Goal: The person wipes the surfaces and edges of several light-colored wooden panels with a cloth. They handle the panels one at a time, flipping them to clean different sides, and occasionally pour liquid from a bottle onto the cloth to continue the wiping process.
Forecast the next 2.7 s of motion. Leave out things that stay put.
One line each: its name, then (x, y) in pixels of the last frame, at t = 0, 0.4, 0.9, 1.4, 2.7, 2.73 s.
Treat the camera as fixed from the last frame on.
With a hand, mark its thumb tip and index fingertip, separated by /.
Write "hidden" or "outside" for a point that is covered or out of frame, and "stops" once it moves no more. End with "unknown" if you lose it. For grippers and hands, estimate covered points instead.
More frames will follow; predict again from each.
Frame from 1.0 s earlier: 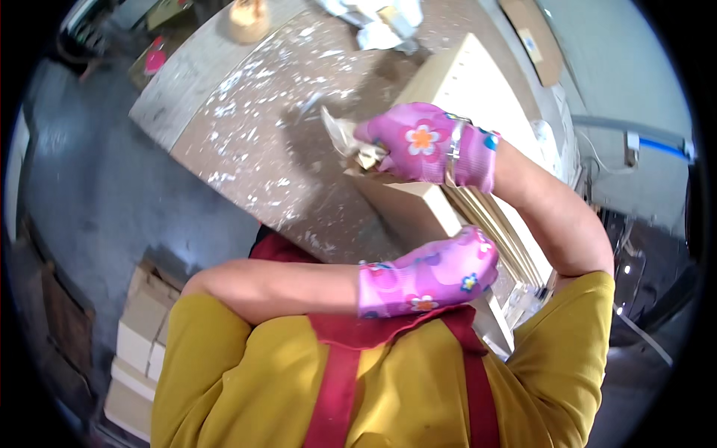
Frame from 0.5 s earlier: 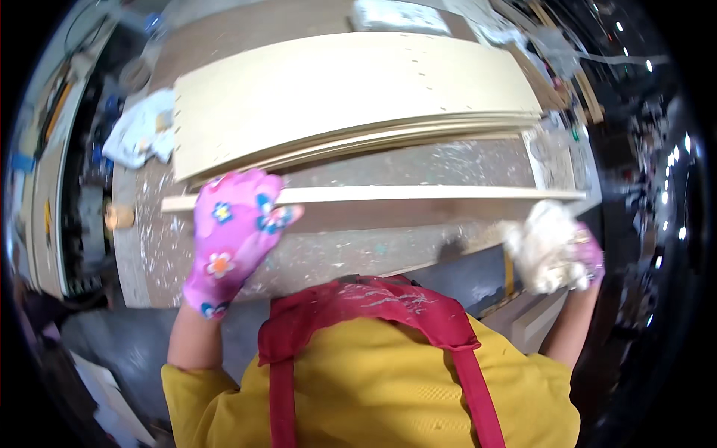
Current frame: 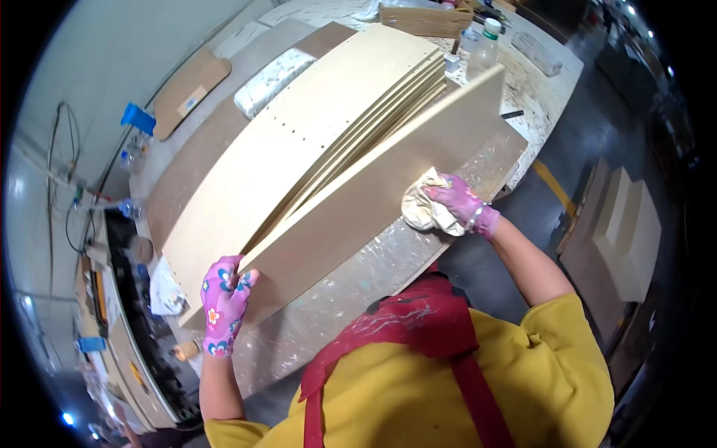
long light-colored wooden panel: (353, 211) (333, 193) (336, 188) (353, 175) stops
crumpled off-white cloth: (428, 205) (402, 211) (403, 219) (511, 124) (432, 60) (412, 68)
left hand: (255, 277)/(240, 263) (235, 261)/(230, 257) (245, 267)/(226, 234) (275, 265)/(245, 232) (274, 231)/(249, 208) (274, 232)/(249, 208)
right hand: (422, 190)/(418, 189) (395, 199)/(390, 195) (396, 208)/(390, 201) (522, 115)/(506, 113) (421, 96)/(420, 92) (414, 105)/(411, 103)

